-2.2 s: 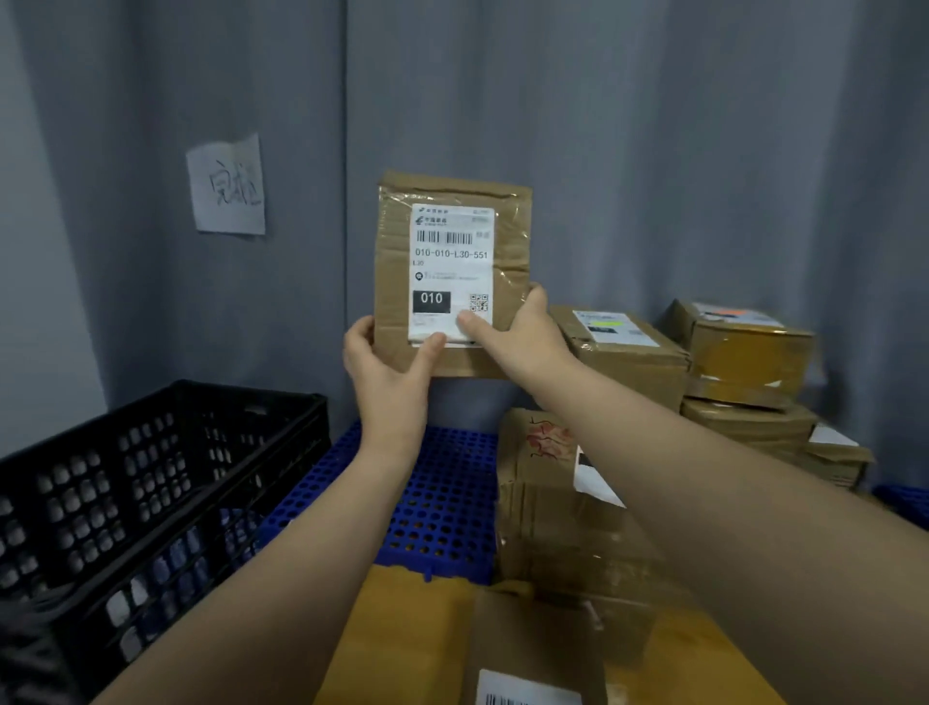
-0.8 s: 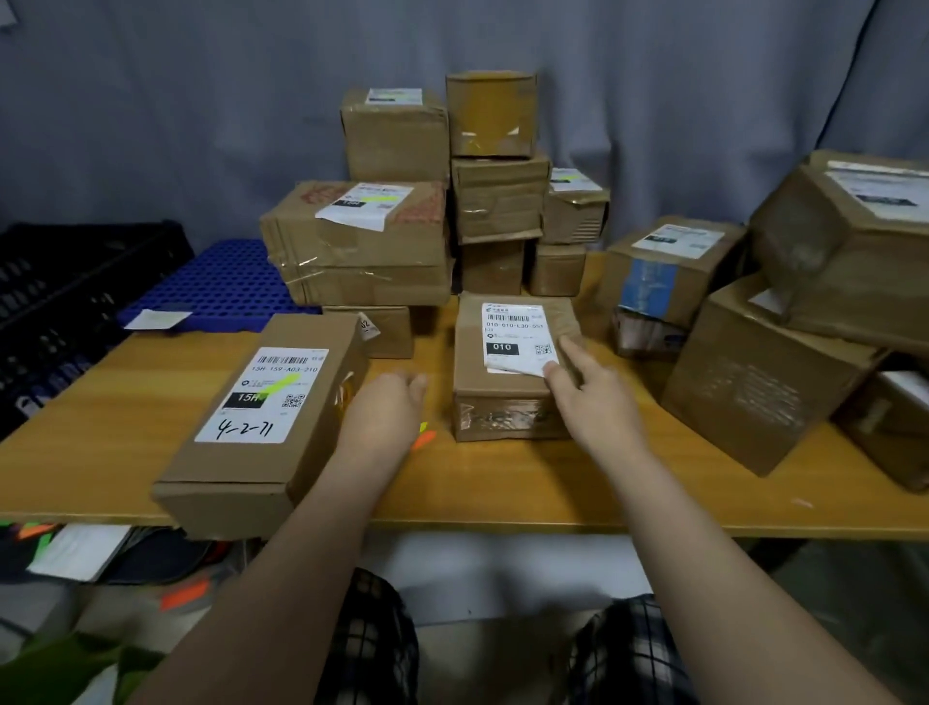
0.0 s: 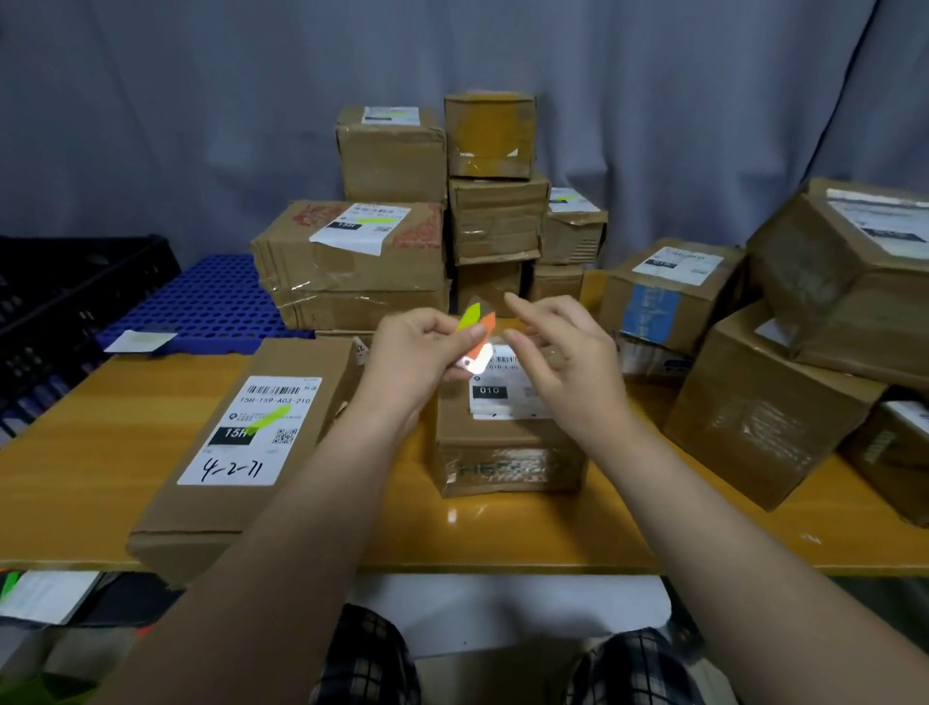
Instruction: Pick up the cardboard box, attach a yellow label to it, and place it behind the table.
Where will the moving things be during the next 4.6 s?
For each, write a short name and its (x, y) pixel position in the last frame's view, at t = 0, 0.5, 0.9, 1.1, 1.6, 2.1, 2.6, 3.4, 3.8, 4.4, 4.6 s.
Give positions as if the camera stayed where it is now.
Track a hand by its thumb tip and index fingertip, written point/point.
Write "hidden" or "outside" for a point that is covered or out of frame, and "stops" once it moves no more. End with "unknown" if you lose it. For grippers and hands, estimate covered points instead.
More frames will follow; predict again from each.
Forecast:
cardboard box with green HENGPIN print: (509, 422) (509, 422) (509, 422) (509, 422) (509, 422) (509, 422) (509, 422) (509, 422) (512, 418) (535, 372) (539, 372)
pad of yellow and orange sticky labels: (475, 334) (489, 347) (492, 358) (486, 362) (487, 363) (492, 359) (487, 353) (408, 398) (406, 477) stops
yellow arrow label: hidden hidden hidden hidden hidden hidden hidden (503, 342) (536, 355) (542, 346) (536, 355)
left hand: (483, 326)/(475, 339) (480, 341)/(497, 339) (482, 349)/(503, 346) (477, 345)/(498, 340) (476, 345)/(496, 340) (482, 338)/(496, 338) (475, 333)/(490, 335) (388, 369)/(398, 367) (464, 362)/(452, 386) (514, 436)/(475, 353) (516, 439)/(476, 351)
right hand: (508, 330)/(508, 292) (494, 340)/(486, 314) (492, 344)/(479, 322) (485, 354)/(473, 327) (484, 353)/(474, 344) (485, 357)/(491, 340) (487, 354)/(480, 348) (506, 332)/(514, 339) (541, 348)/(539, 356) (525, 353)/(552, 347) (544, 339)/(581, 330)

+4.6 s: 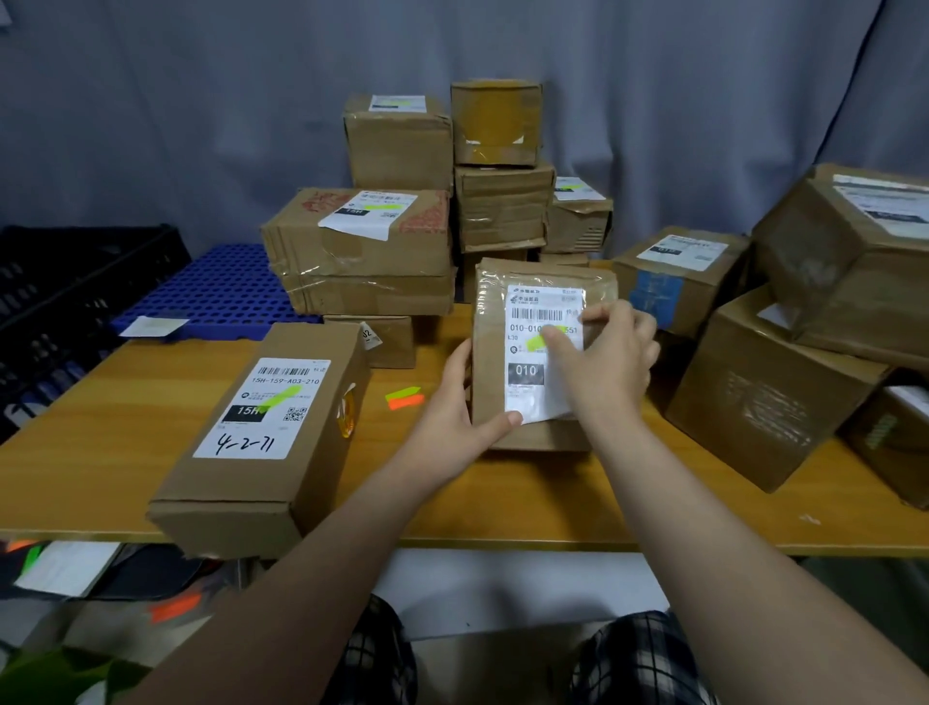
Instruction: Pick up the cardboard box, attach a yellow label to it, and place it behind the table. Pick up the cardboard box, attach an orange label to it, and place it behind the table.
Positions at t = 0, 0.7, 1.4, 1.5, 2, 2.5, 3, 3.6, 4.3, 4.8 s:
cardboard box with green HENGPIN print: (543, 353) (343, 108) (367, 169) (338, 176) stops
small cardboard box with 010 shipping label: (849, 267) (849, 267) (849, 267) (849, 267) (920, 271) (825, 142) (585, 231) (567, 387) (539, 392) (537, 399)
pad of yellow and orange sticky labels: (418, 452) (418, 452) (418, 452) (418, 452) (418, 452) (418, 452) (418, 452) (418, 452) (418, 452) (449, 446)
yellow arrow label: (540, 340) (342, 63) (350, 124) (350, 124) (350, 123) (350, 123) (350, 123) hidden hidden hidden
left hand: (519, 419)/(481, 334) (298, 52)/(274, 56) (375, 104)/(334, 50) (425, 92)/(396, 43) (864, 150)/(790, 198) (781, 138)/(743, 116) (534, 245)/(510, 212) (490, 381)/(487, 372) (446, 397)/(427, 378) (459, 466)/(422, 432)
right hand: (548, 323)/(585, 313) (383, 129)/(395, 62) (435, 148)/(453, 68) (483, 133)/(503, 56) outside (889, 103)/(924, 46) (618, 229)/(647, 184) (577, 346)/(598, 319) (550, 348)/(562, 331) (549, 353)/(559, 337)

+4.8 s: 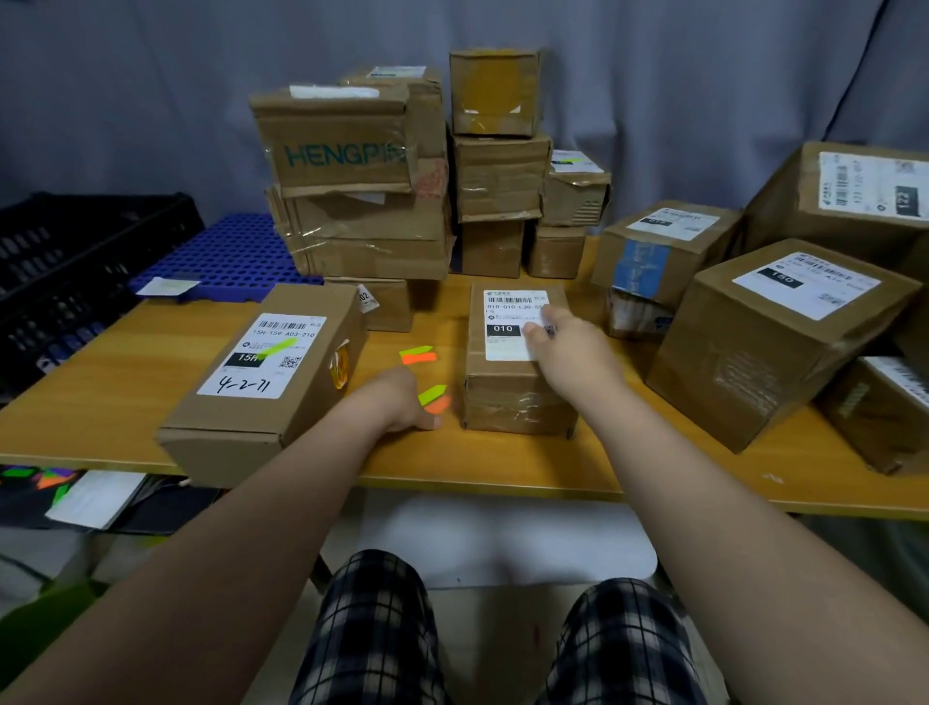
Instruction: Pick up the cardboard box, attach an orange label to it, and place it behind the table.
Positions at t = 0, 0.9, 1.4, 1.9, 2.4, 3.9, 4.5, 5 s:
small cardboard box with 010 shipping label: (518, 358) (514, 363) (514, 363) (514, 363) (514, 363) (528, 323) (528, 324) (508, 314)
pad of yellow and orange sticky labels: (434, 400) (497, 278) (497, 290) (502, 291) (487, 286) hidden (406, 412) (406, 412)
orange arrow label: hidden hidden hidden hidden (495, 282) (522, 301) (528, 304) (503, 283)
left hand: (444, 419)/(411, 389) (498, 273)/(516, 273) (493, 276)/(514, 284) (502, 274)/(518, 289) (491, 269)/(504, 275) (509, 331)/(477, 293) (507, 337)/(476, 295) (519, 341)/(498, 279)
right hand: (531, 315)/(544, 302) (511, 279)/(507, 252) (508, 281)/(504, 271) (509, 279)/(510, 283) (503, 281)/(497, 271) (527, 280)/(527, 296) (524, 290)/(560, 283) (548, 278)/(547, 269)

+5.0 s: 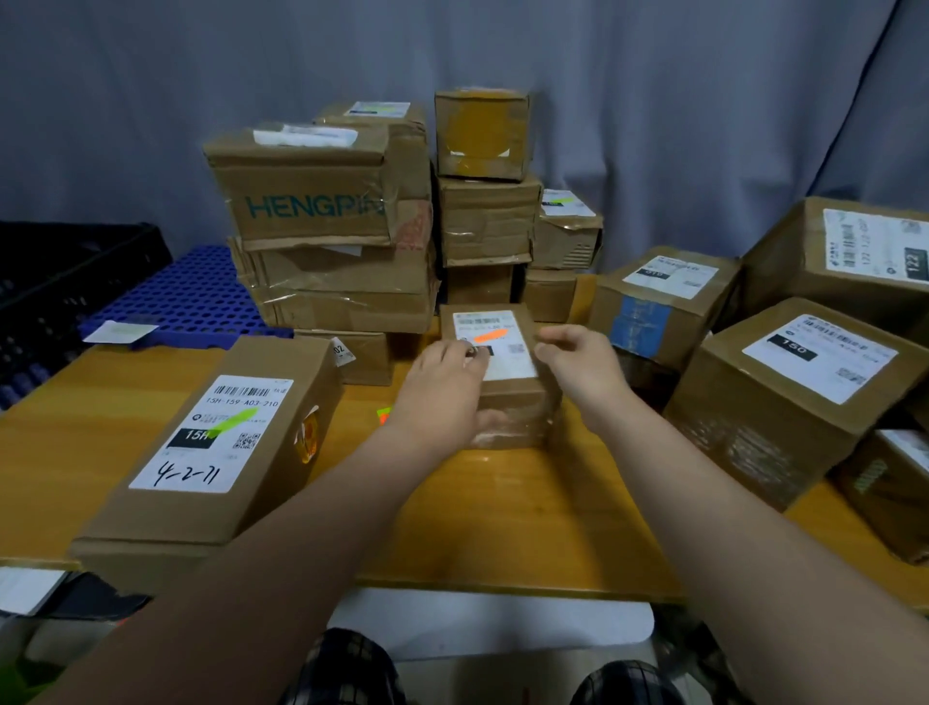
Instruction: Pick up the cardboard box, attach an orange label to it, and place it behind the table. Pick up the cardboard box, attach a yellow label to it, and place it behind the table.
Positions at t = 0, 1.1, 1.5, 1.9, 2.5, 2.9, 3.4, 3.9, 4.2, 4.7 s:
small cardboard box with 010 shipping label: (496, 371) (459, 329) stops
tall cardboard box with 150 shipping label: (791, 398) (799, 429) (794, 406) (719, 368) (586, 426) (560, 445) (540, 447) (535, 465) stops
pad of yellow and orange sticky labels: (383, 482) (383, 482) (383, 482) (383, 482) (391, 478) (397, 476) (403, 472) (506, 295) (514, 303) (505, 317)
orange arrow label: (491, 336) (469, 300) stops
left hand: (509, 407)/(486, 337) (730, 338)/(683, 313) (748, 385)/(691, 368) (650, 466)/(598, 381) (522, 390)/(501, 394) (472, 363)/(488, 387) (415, 493)/(382, 462) (516, 308)/(516, 301) (505, 299)/(531, 291) (496, 302)/(515, 296)
right hand: (540, 337)/(539, 324) (786, 330)/(769, 314) (857, 407)/(919, 394) (726, 423)/(834, 351) (613, 380)/(629, 352) (579, 354)/(615, 327) (553, 348)/(578, 327) (520, 285)/(511, 264) (518, 293)/(517, 264) (505, 306)/(505, 278)

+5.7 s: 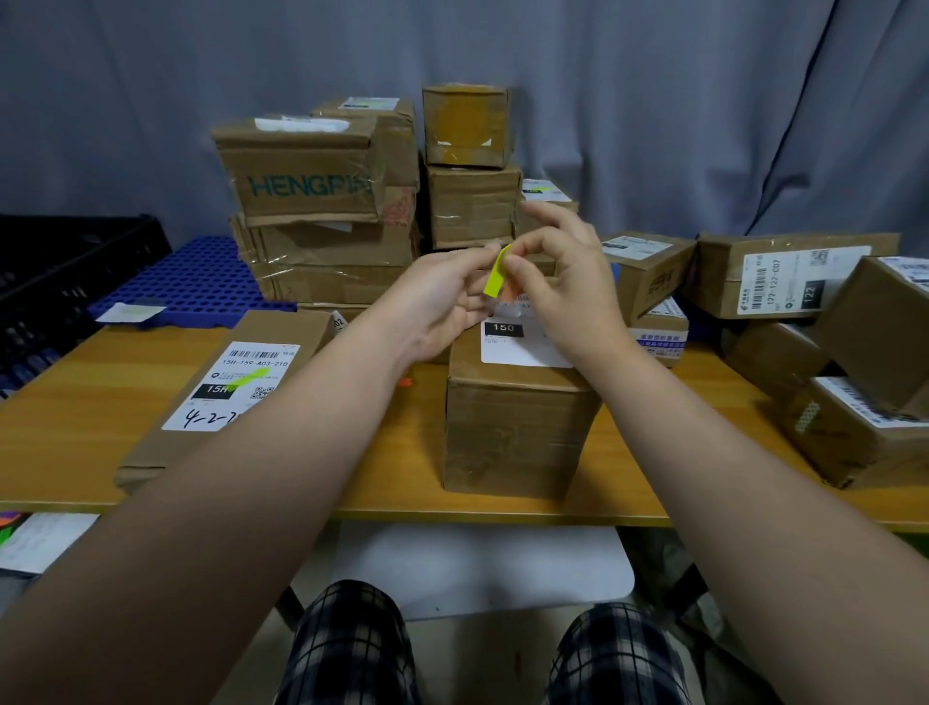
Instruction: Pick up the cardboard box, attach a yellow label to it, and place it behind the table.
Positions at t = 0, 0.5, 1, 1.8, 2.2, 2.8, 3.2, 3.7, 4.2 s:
tall cardboard box with 150 shipping label: (517, 400) (517, 400) (517, 400) (549, 352) (547, 354) (545, 355) (547, 352) (589, 292) (521, 95)
pad of yellow and orange sticky labels: (501, 283) (430, 249) (397, 440) hidden hidden hidden hidden hidden (381, 456)
yellow arrow label: (498, 267) (475, 263) (495, 326) (565, 299) (554, 309) (545, 311) (566, 304) (601, 259) outside
left hand: (499, 250)/(517, 259) (414, 223)/(424, 233) (402, 408)/(397, 417) (510, 336)/(484, 300) (509, 341)/(484, 299) (513, 342)/(486, 298) (512, 344)/(486, 301) (580, 353)/(511, 248) (489, 116)/outside
right hand: (508, 261)/(506, 262) (489, 249)/(488, 252) (504, 295)/(507, 315) (585, 275)/(575, 285) (560, 286)/(553, 307) (553, 287)/(561, 296) (538, 295)/(586, 301) (638, 270)/(656, 272) (539, 116)/(607, 35)

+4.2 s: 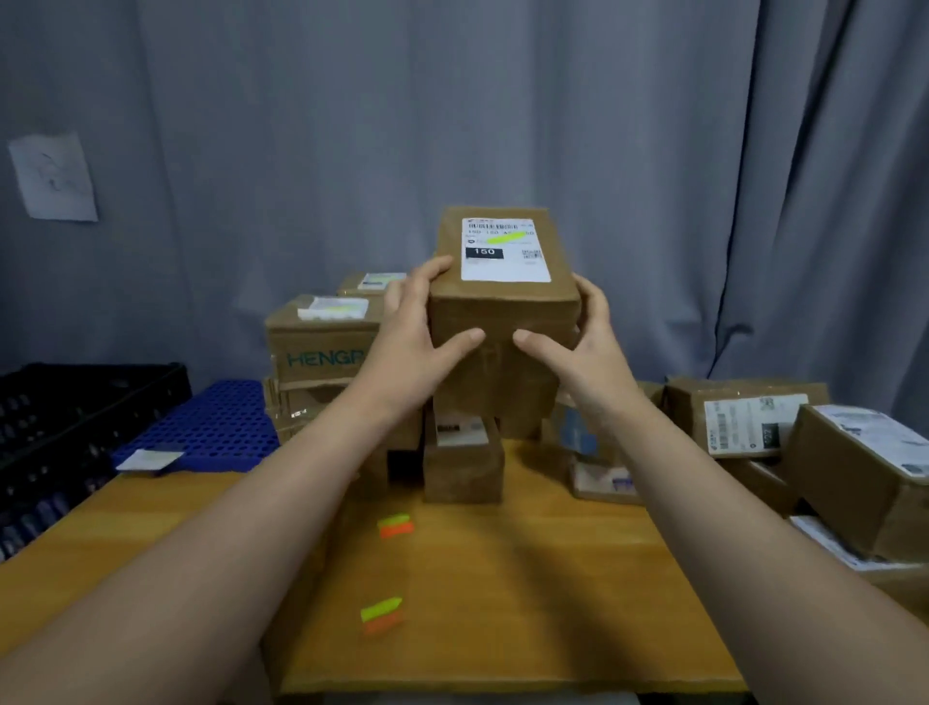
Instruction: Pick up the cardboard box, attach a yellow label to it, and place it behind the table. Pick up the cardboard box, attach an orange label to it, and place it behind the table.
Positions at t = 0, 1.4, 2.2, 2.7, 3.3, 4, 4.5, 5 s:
tall cardboard box with 150 shipping label: (504, 305) (384, 240) (387, 266) stops
cardboard box with blue tape: (581, 427) (581, 427) (615, 415) (588, 419) (549, 483) (516, 591) (510, 606) (510, 606)
pad of yellow and orange sticky labels: (383, 616) (383, 616) (383, 616) (383, 616) (383, 616) (391, 614) (477, 512) (475, 522)
left hand: (481, 328)/(450, 253) (420, 231)/(398, 190) (587, 388)/(553, 385) (549, 442)/(538, 428) (517, 518)/(493, 483) (407, 608)/(375, 592) (478, 491)/(494, 492) (474, 504)/(491, 504)
right hand: (517, 328)/(561, 273) (455, 253)/(474, 226) (641, 406)/(650, 410) (610, 433)/(615, 441) (574, 481)/(593, 459) (523, 537)/(562, 508) (484, 502)/(482, 479) (484, 510)/(482, 495)

